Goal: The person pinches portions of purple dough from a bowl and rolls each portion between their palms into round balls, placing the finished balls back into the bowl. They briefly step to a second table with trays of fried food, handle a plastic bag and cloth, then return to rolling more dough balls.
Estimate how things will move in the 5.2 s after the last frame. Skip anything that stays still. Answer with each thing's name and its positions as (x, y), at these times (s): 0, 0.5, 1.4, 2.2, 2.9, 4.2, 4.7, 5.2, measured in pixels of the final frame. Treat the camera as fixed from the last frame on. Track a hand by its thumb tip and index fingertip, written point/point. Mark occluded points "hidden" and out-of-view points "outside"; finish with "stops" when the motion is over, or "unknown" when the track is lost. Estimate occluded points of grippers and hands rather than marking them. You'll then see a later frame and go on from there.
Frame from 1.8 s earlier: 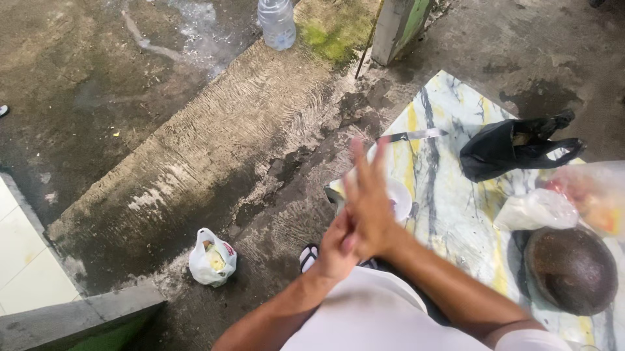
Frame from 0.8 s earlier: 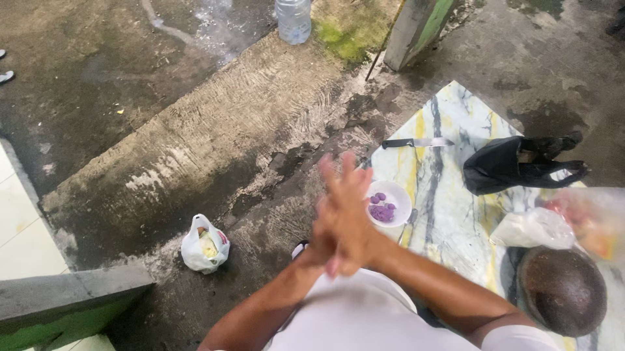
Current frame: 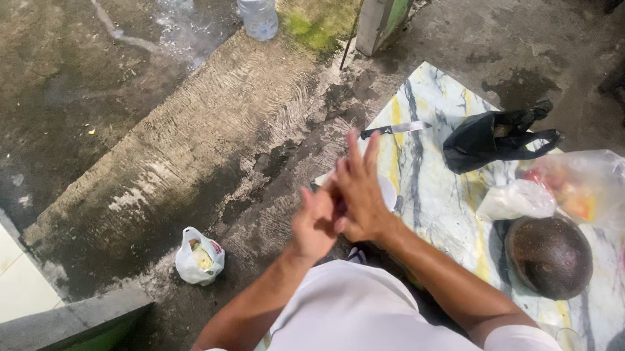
left hand: (301, 189)/(349, 164) (304, 193)/(358, 171) (295, 200)/(338, 173) (296, 200)/(338, 178) (301, 194)/(349, 184) (294, 228)/(346, 209) (314, 247)/(362, 239) (346, 241)/(362, 231)
right hand: (335, 223)/(328, 160) (333, 239)/(336, 171) (323, 238)/(321, 175) (303, 286)/(289, 230) (324, 231)/(330, 173) (265, 295)/(282, 233) (277, 280)/(297, 234) (343, 241)/(367, 195)

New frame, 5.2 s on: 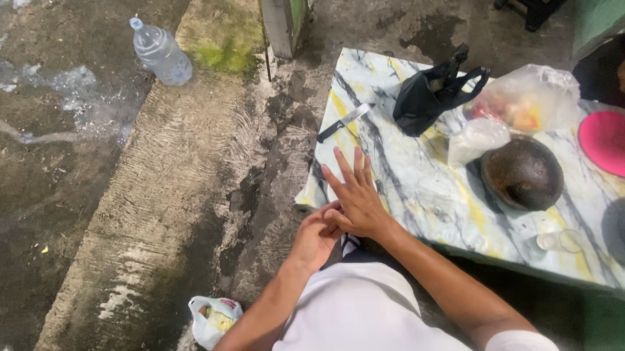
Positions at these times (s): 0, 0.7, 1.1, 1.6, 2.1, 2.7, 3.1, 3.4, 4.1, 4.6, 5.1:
large lump of purple dough: (338, 197) (338, 197) (338, 197) (338, 197) (340, 196) (338, 199) (335, 195) (331, 185) (327, 183) (319, 170) (327, 169)
left hand: (328, 215)/(338, 202) (324, 212)/(325, 198) (324, 196)/(326, 188) (337, 194)/(341, 179) (347, 217)/(333, 207) (347, 215)/(332, 202) (344, 212)/(338, 201) (343, 204)/(334, 188) (329, 194)/(337, 191) (316, 182)/(336, 179) (341, 186)/(343, 173)
right hand: (323, 212)/(325, 165) (350, 222)/(350, 211) (360, 224)/(358, 218) (357, 225)/(354, 219) (354, 226)/(353, 216) (354, 217)/(353, 208) (341, 205)/(334, 194) (338, 194)/(335, 185) (347, 199)/(332, 172) (334, 190)/(330, 175) (344, 176)/(340, 173)

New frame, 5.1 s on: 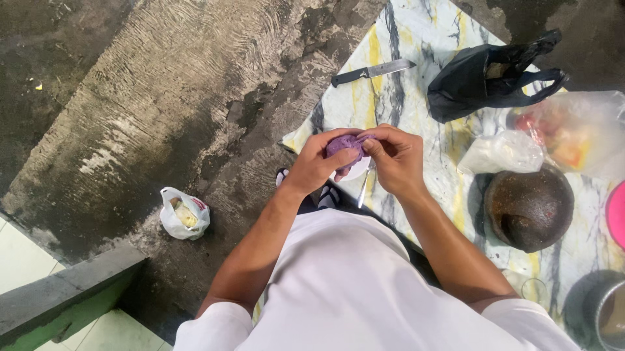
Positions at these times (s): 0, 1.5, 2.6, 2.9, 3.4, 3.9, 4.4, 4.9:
large lump of purple dough: (346, 148) (352, 149) (344, 162) (349, 162) (359, 157) (346, 155) (346, 166) (346, 158)
small purple dough ball: hidden (376, 135) (370, 149) (374, 147) (381, 143) (389, 138) (382, 150) (387, 157)
left hand: (354, 153)/(363, 138) (368, 158)/(360, 139) (353, 172)/(349, 148) (358, 177)/(354, 137) (371, 171)/(367, 144) (356, 164)/(355, 149) (349, 171)/(348, 159) (354, 178)/(356, 158)
right hand: (362, 141)/(359, 136) (371, 134)/(366, 134) (377, 146)/(370, 142) (363, 157)/(359, 150) (372, 146)/(372, 145) (393, 133)/(386, 136) (390, 147)/(382, 140) (392, 152)/(388, 149)

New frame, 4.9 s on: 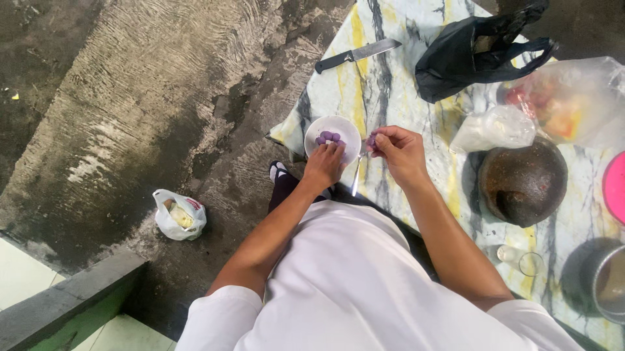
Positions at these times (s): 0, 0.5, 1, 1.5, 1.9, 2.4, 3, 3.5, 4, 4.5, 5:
small purple dough ball: (373, 141) (317, 152) hidden hidden hidden hidden hidden hidden hidden hidden hidden
left hand: (344, 165)/(344, 145) (287, 128)/(321, 116) (247, 105)/(260, 96) (224, 134)/(238, 92) (172, 192)/(195, 104) (189, 203)/(211, 109) (176, 186)/(230, 111) (220, 168)/(278, 124) (251, 175)/(316, 128) (300, 240)/(361, 168) (278, 254)/(340, 168)
right hand: (378, 136)/(374, 133) (326, 167)/(318, 148) (261, 182)/(254, 136) (196, 185)/(189, 110) (168, 194)/(143, 107) (198, 236)/(158, 160) (212, 253)/(174, 184) (230, 261)/(201, 195) (249, 270)/(240, 196) (267, 265)/(269, 202) (248, 272)/(243, 213)

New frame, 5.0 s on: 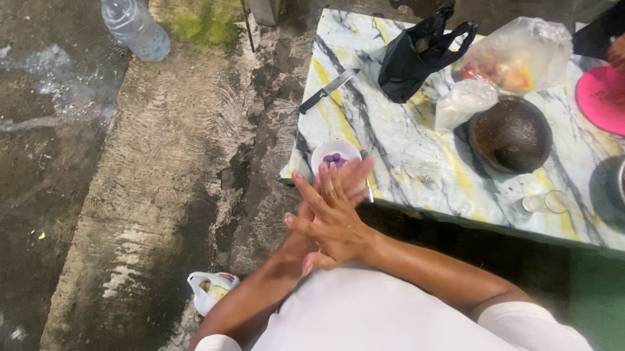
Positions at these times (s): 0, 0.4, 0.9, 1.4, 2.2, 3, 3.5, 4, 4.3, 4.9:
left hand: (317, 230)/(339, 161) (313, 221)/(350, 164) (305, 229)/(328, 163) (300, 223)/(335, 163) (246, 190)/(295, 159) (140, 338)/(149, 270) outside outside outside outside
right hand: (300, 265)/(282, 214) (304, 243)/(295, 187) (277, 247)/(267, 181) (300, 250)/(292, 195) (283, 233)/(261, 188) outside outside outside outside outside

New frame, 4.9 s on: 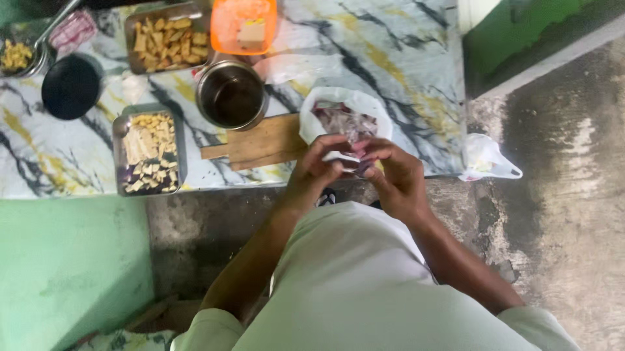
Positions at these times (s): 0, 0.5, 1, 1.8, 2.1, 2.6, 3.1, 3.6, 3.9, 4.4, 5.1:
small purple dough ball: (362, 168) (332, 166) (346, 178) (302, 180) (300, 172) (306, 175) hidden hidden hidden hidden hidden
wooden cutting board: (266, 141) (266, 141) (266, 150) (213, 202) outside (200, 164) (142, 161) (167, 148) (149, 141) (154, 144) (153, 145)
left hand: (337, 166)/(341, 146) (231, 167)/(219, 134) (233, 176)/(221, 148) (173, 245)/(173, 257) (83, 248)/(103, 250) (200, 219)/(185, 218) (166, 212)/(152, 211) (142, 206)/(129, 197) (146, 189)/(133, 185) (154, 191)/(145, 190) (153, 191)/(145, 192)
right hand: (363, 169)/(362, 158) (339, 164)/(333, 158) (353, 171)/(347, 169) (304, 170)/(300, 171) (300, 163)/(297, 164) (306, 166)/(302, 167) (299, 167)/(299, 172) (183, 165)/(193, 177) (195, 168)/(203, 179) (211, 179)/(216, 190) (206, 179)/(213, 191)

